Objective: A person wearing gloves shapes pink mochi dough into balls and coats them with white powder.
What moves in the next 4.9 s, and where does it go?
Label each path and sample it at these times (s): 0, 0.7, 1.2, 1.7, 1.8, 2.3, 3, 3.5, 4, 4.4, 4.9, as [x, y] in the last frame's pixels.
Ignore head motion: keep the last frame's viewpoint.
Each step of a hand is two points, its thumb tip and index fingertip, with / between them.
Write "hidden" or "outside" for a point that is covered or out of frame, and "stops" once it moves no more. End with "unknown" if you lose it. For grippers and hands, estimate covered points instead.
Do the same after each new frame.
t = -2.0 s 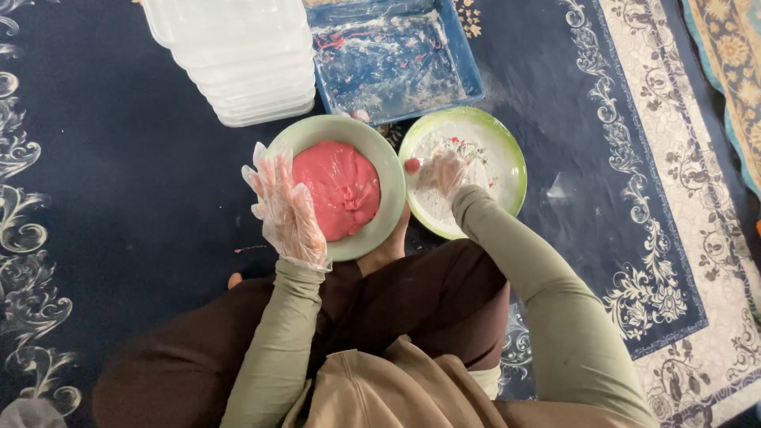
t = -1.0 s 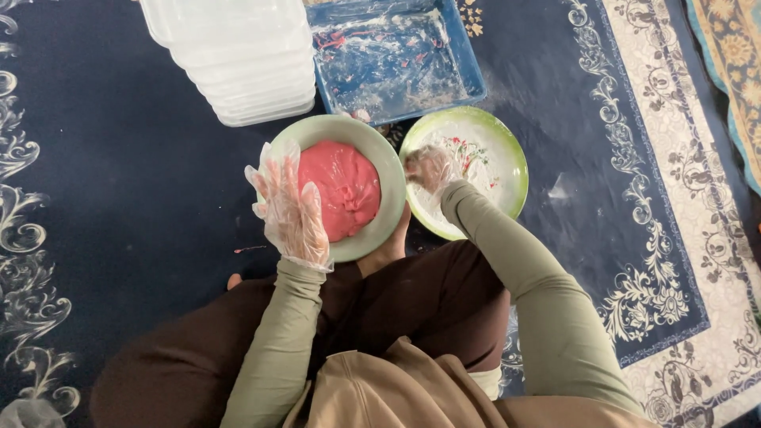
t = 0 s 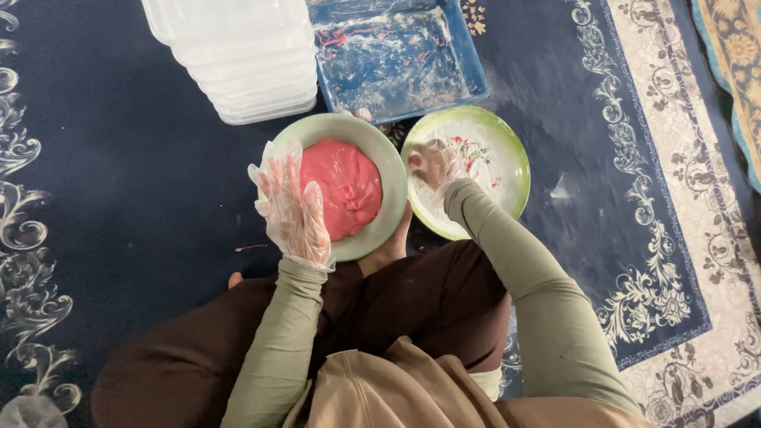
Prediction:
small powder-coated pink mochi ball: [415, 159] [422, 169] [421, 111] [384, 114] [382, 109] [384, 112] [390, 111] stops
stretchy piece of pink mochi dough: hidden hidden hidden hidden hidden hidden hidden hidden [351, 183] [344, 194] [324, 188]
left hand: [314, 185]/[296, 149] [313, 175]/[289, 147] [320, 175]/[296, 143] [316, 165]/[297, 133] [318, 170]/[301, 132] [306, 161]/[291, 138] [306, 178]/[295, 152] [321, 181]/[313, 154] [354, 195]/[346, 180] [360, 202]/[348, 179] [340, 186]/[327, 166]
right hand: [406, 163]/[417, 147] [417, 176]/[420, 173] [414, 108]/[420, 110] [380, 104]/[392, 108] [387, 100]/[393, 94] [376, 109]/[385, 104] [337, 181]/[342, 173] [351, 201]/[355, 192] [358, 175]/[360, 171] [353, 191]/[347, 169] [340, 195]/[336, 189]

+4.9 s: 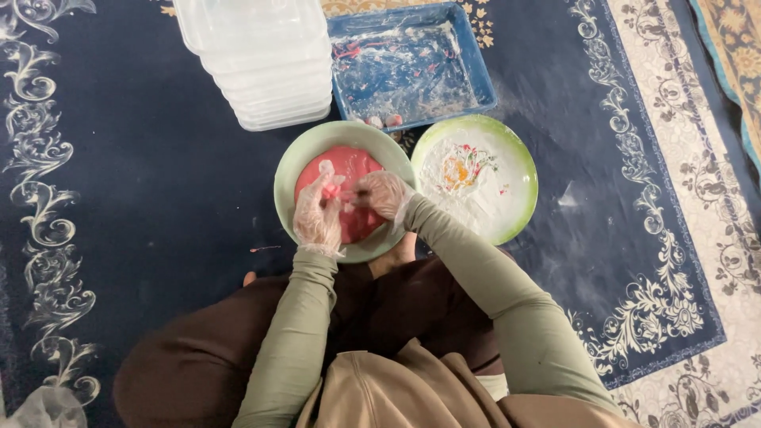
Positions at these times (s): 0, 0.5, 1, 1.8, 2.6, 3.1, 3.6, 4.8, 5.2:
stretchy piece of pink mochi dough: [332, 191] [350, 207] [336, 203] [347, 189] [341, 187] [346, 188] [344, 198] [326, 182] [341, 187]
left hand: [346, 190]/[334, 170] [369, 211]/[358, 203] [345, 196]/[347, 199] [358, 196]/[348, 179] [354, 192]/[338, 184] [362, 189]/[344, 175] [349, 193]/[344, 196] [312, 175]/[315, 163] [355, 187]/[340, 175]
right hand: [347, 200]/[344, 194] [365, 206]/[362, 196] [367, 193]/[371, 199] [346, 177]/[346, 174] [345, 203]/[331, 170] [353, 200]/[345, 177] [352, 201]/[347, 195] [355, 208]/[370, 203] [351, 188]/[349, 168]

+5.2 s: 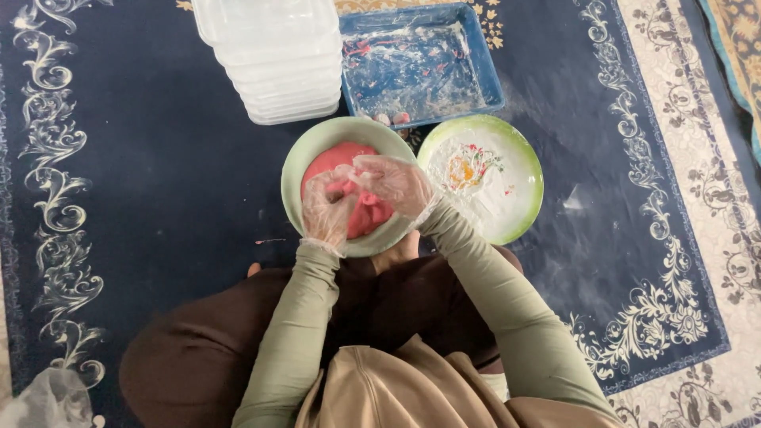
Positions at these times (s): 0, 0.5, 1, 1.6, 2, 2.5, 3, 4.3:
stretchy piece of pink mochi dough: [346, 184] [361, 183] [343, 190] [353, 191] [367, 191] [354, 195] [347, 200] [346, 190]
left hand: [360, 184]/[346, 172] [363, 187]/[352, 173] [331, 186]/[325, 161] [362, 188]/[339, 153] [358, 208]/[342, 163] [340, 209]/[329, 173] [349, 197]/[325, 163] [347, 203]/[311, 159]
right hand: [356, 185]/[355, 166] [364, 168]/[370, 162] [342, 193]/[339, 181] [356, 192]/[354, 175] [380, 166]/[382, 166] [355, 182]/[359, 179] [350, 212]/[352, 190] [361, 200]/[352, 179]

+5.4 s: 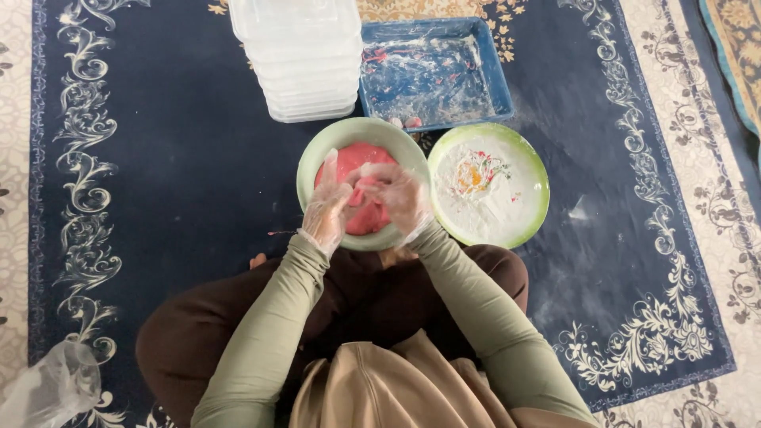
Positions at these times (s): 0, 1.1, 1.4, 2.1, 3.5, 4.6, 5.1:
stretchy piece of pink mochi dough: [359, 187] [363, 185] [374, 175] [347, 176] [352, 181] [350, 180] [358, 187]
left hand: [351, 192]/[330, 154] [364, 186]/[354, 182] [356, 184]/[351, 181] [350, 174]/[344, 170] [343, 182]/[346, 169] [371, 190]/[353, 166] [362, 187]/[360, 171]
right hand: [359, 186]/[364, 178] [365, 177]/[369, 166] [400, 157]/[403, 154] [355, 182]/[358, 170] [368, 181]/[366, 169] [358, 187]/[353, 182] [347, 197]/[356, 187]

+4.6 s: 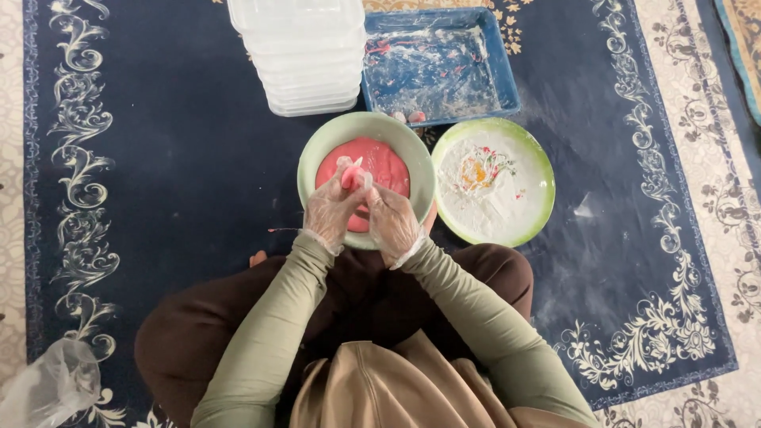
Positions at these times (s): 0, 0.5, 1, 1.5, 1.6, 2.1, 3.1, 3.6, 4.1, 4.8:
left hand: [374, 189]/[355, 164] [365, 185]/[363, 169] [355, 180]/[355, 180] [367, 184]/[360, 168] [365, 191]/[356, 167] [358, 188]/[357, 182] [359, 181]/[359, 167] [358, 180]/[349, 173] [363, 177]/[357, 159] [357, 188]/[350, 174]
right hand: [361, 186]/[355, 180] [349, 195]/[359, 185] [381, 179]/[384, 172] [360, 184]/[361, 176] [362, 184]/[354, 181] [350, 193]/[357, 176] [390, 181]/[378, 173] [366, 183]/[371, 174] [364, 183]/[362, 174] [368, 179]/[372, 172]

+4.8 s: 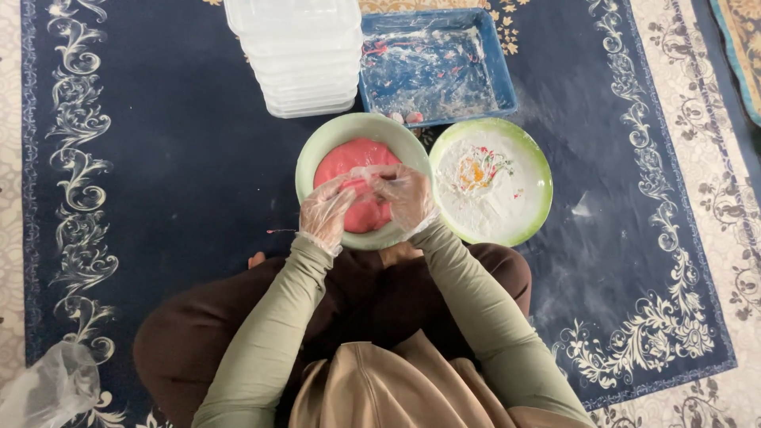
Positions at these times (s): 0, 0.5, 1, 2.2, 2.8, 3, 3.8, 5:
stretchy piece of pink mochi dough: [356, 183] [354, 184] [355, 185] [353, 186] [365, 181] [346, 179] [368, 200] [353, 186]
left hand: [357, 188]/[349, 174] [352, 182]/[346, 162] [360, 185]/[353, 157] [360, 190]/[353, 161] [347, 191]/[338, 155] [368, 188]/[331, 150] [380, 210]/[369, 161] [352, 186]/[344, 157]
right hand: [367, 179]/[371, 173] [364, 181]/[364, 179] [355, 188]/[362, 176] [361, 190]/[357, 178] [388, 167]/[391, 162] [363, 187]/[356, 175] [372, 195]/[367, 187] [356, 191]/[360, 169]

